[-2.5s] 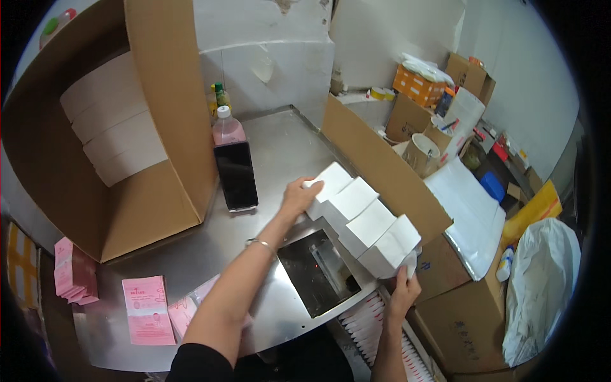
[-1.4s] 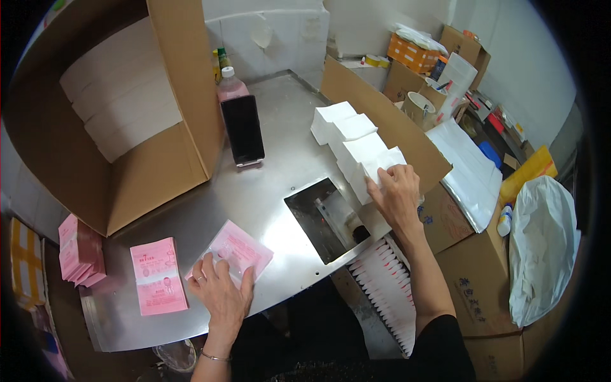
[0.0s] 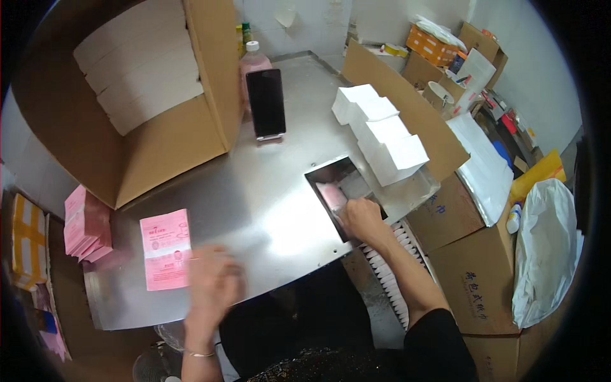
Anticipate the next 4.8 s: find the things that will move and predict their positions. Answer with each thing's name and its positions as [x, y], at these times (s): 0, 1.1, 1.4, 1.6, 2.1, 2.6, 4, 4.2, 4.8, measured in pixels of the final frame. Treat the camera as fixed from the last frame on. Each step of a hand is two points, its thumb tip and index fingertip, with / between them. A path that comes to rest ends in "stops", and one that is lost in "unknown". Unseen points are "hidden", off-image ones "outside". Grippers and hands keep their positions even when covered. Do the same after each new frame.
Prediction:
pink plastic wrapper: [167, 250] [296, 240] [296, 239] [289, 238] [285, 238] [302, 240] [366, 216] hidden hidden
pink plastic wrapper: hidden [181, 249] [181, 249] [181, 249] [181, 249] [181, 249] [263, 240] [271, 241] [287, 237]
left hand: [224, 273]/[224, 259] [298, 260]/[293, 250] [300, 270]/[285, 235] [289, 262]/[276, 231] [302, 253]/[286, 230] [301, 264]/[296, 242] [265, 263]/[264, 255] [272, 257]/[269, 250] [288, 255]/[274, 221]
right hand: [342, 209]/[346, 210] [390, 171]/[389, 153] [302, 257]/[295, 241] [296, 254]/[287, 238] [392, 161]/[395, 158] [384, 177]/[382, 160] [392, 165]/[395, 164] [394, 166]/[395, 163] [281, 256]/[277, 246]

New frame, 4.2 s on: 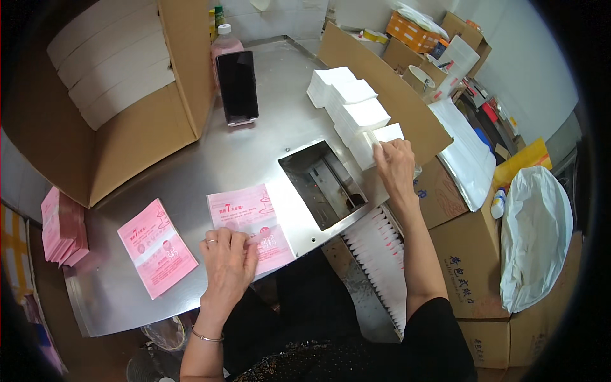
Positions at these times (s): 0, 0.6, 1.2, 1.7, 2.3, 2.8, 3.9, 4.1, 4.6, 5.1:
pink plastic wrapper: [250, 230] [266, 226] [264, 226] [277, 208] [334, 191] hidden hidden hidden hidden hidden
pink plastic wrapper: [158, 248] [158, 248] [158, 248] [158, 248] [160, 245] [272, 224] [291, 237] [275, 230] [317, 190] [341, 189]
folded white tissues: hidden hidden hidden hidden hidden hidden [366, 152] [272, 257] hidden hidden
left hand: [251, 247]/[249, 240] [268, 245]/[252, 209] [279, 247]/[260, 227] [283, 257]/[274, 210] [164, 271]/[159, 257] [280, 256]/[279, 229] [279, 259]/[271, 231] [262, 258]/[253, 217] [253, 276]/[257, 269] [172, 272]/[169, 256]
right hand: [378, 150]/[379, 147] [262, 246]/[257, 235] [378, 152]/[377, 143] [273, 217]/[273, 206] [373, 153]/[378, 150] [298, 250]/[286, 233] [371, 165]/[366, 146] [280, 284]/[270, 273] [326, 195]/[328, 198] [372, 154]/[375, 157]

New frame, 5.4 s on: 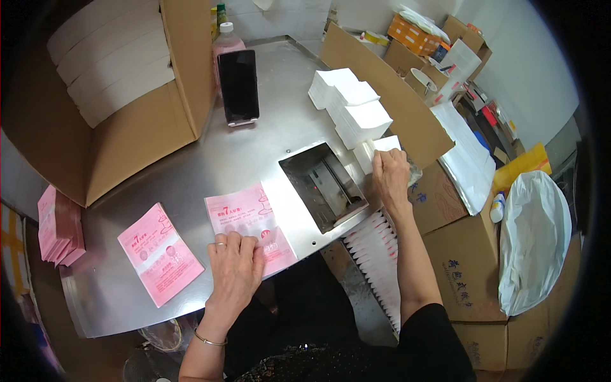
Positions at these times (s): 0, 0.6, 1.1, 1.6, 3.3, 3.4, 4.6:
pink plastic wrapper: [250, 232] [257, 219] [266, 225] [274, 223] [345, 214] [345, 214] hidden
pink plastic wrapper: [160, 254] [160, 254] [160, 254] [160, 254] [275, 228] [277, 228] [282, 228]
left hand: [256, 252]/[254, 244] [286, 251]/[264, 214] [277, 247]/[259, 222] [279, 243]/[265, 226] [278, 262]/[269, 235] [275, 263]/[262, 233] [268, 259]/[263, 214]
right hand: [376, 157]/[378, 154] [264, 236]/[260, 224] [372, 159]/[375, 163] [375, 161]/[375, 164] [305, 223]/[296, 204] [299, 225]/[290, 207] [285, 270]/[270, 254]

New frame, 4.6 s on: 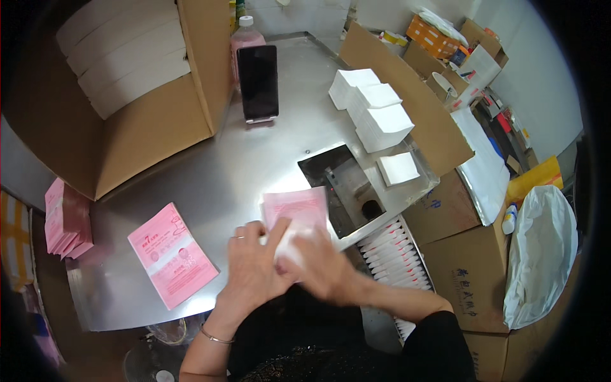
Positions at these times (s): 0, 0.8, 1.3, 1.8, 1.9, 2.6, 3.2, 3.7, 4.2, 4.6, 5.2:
stack of white tissues: [385, 127] [385, 127] [385, 127] [385, 127] [385, 127] [385, 127] [385, 127] [385, 127] [388, 126] [393, 152] [396, 155]
pink plastic wrapper: [297, 229] [351, 192] hidden hidden hidden hidden hidden hidden hidden hidden hidden
pink plastic wrapper: [173, 255] [175, 252] [295, 237] [282, 224] [282, 225] [295, 229] [301, 236] [307, 197] [364, 198] [364, 198] hidden
pink plastic wrapper: hidden hidden [172, 256] [172, 256] [172, 256] [172, 256] [172, 256] [172, 256] [186, 237] [178, 242] [297, 237]
left hand: [282, 261]/[279, 215] [171, 276]/[168, 263] [287, 270]/[280, 232] [279, 253]/[268, 225] [283, 253]/[270, 228] [293, 250]/[284, 230] [297, 259]/[292, 236] [268, 266]/[272, 233] [199, 262]/[187, 233] [177, 256]/[176, 251] [294, 259]/[289, 246]
right hand: [298, 273]/[284, 257] [386, 171]/[391, 169] [296, 274]/[287, 258] [370, 184]/[386, 170] [370, 187]/[379, 181] [374, 126]/[379, 128] [377, 149]/[373, 130] [308, 192]/[307, 180] [375, 135]/[388, 117] [384, 157]/[395, 144] [364, 189]/[361, 166]

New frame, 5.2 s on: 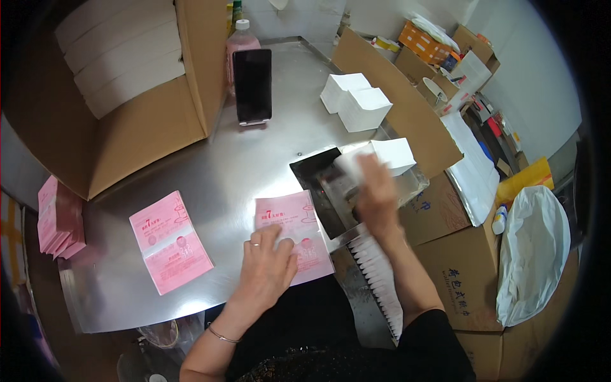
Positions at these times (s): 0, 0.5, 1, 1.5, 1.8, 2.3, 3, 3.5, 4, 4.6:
pink plastic wrapper: [293, 238] [277, 231] [287, 228] [298, 230] [292, 228] [327, 194] [358, 214] hidden hidden hidden
pink plastic wrapper: [171, 242] [171, 242] [171, 242] [171, 242] [171, 242] [171, 242] [261, 234] [292, 238] [276, 233] [284, 229]
folded white tissues: hidden hidden hidden [396, 155] [289, 261] hidden hidden hidden hidden hidden
folded white tissues: hidden hidden hidden hidden hidden hidden hidden [333, 182] [272, 228] hidden
left hand: [290, 260]/[285, 246] [283, 252]/[272, 221] [294, 247]/[277, 226] [295, 251]/[287, 231] [279, 254]/[279, 218] [247, 278]/[250, 267] [266, 251]/[265, 243] [289, 264]/[286, 242] [268, 257]/[264, 227] [288, 251]/[274, 235]
right hand: [358, 192]/[356, 170] [314, 225]/[310, 208] [386, 161]/[389, 160] [394, 168]/[393, 150] [299, 266]/[286, 246] [333, 202]/[333, 199] [387, 161]/[388, 162] [343, 198]/[339, 177] [326, 212]/[322, 198] [387, 169]/[386, 160]

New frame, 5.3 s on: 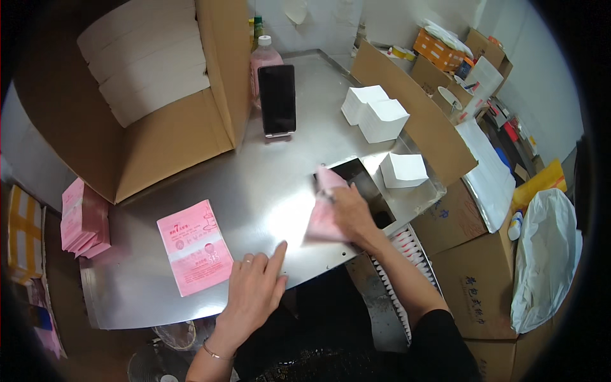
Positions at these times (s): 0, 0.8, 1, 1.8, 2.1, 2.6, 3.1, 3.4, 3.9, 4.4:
pink plastic wrapper: [329, 203] [371, 211] hidden hidden hidden hidden hidden hidden hidden hidden
pink plastic wrapper: [196, 247] [224, 234] [289, 240] [312, 244] [298, 233] [291, 237] [306, 240] [311, 216] [331, 205] [328, 206]
pink plastic wrapper: hidden hidden [196, 249] [196, 249] [196, 249] [196, 249] [196, 249] [196, 249] [316, 153] [311, 162]
left hand: [285, 281]/[290, 248] [235, 268]/[236, 257] [292, 261]/[292, 253] [299, 272]/[293, 242] [307, 260]/[294, 225] [307, 256]/[289, 231] [302, 272]/[294, 235] [300, 265]/[300, 231] [301, 182]/[307, 158] [306, 166]/[299, 144]
right hand: [328, 203]/[327, 194] [399, 169]/[400, 172] [400, 168]/[400, 171] [319, 268]/[308, 254] [299, 247]/[291, 233] [397, 176]/[399, 169] [311, 278]/[303, 261] [312, 220]/[308, 206] [333, 200]/[327, 195] [332, 203]/[326, 199]

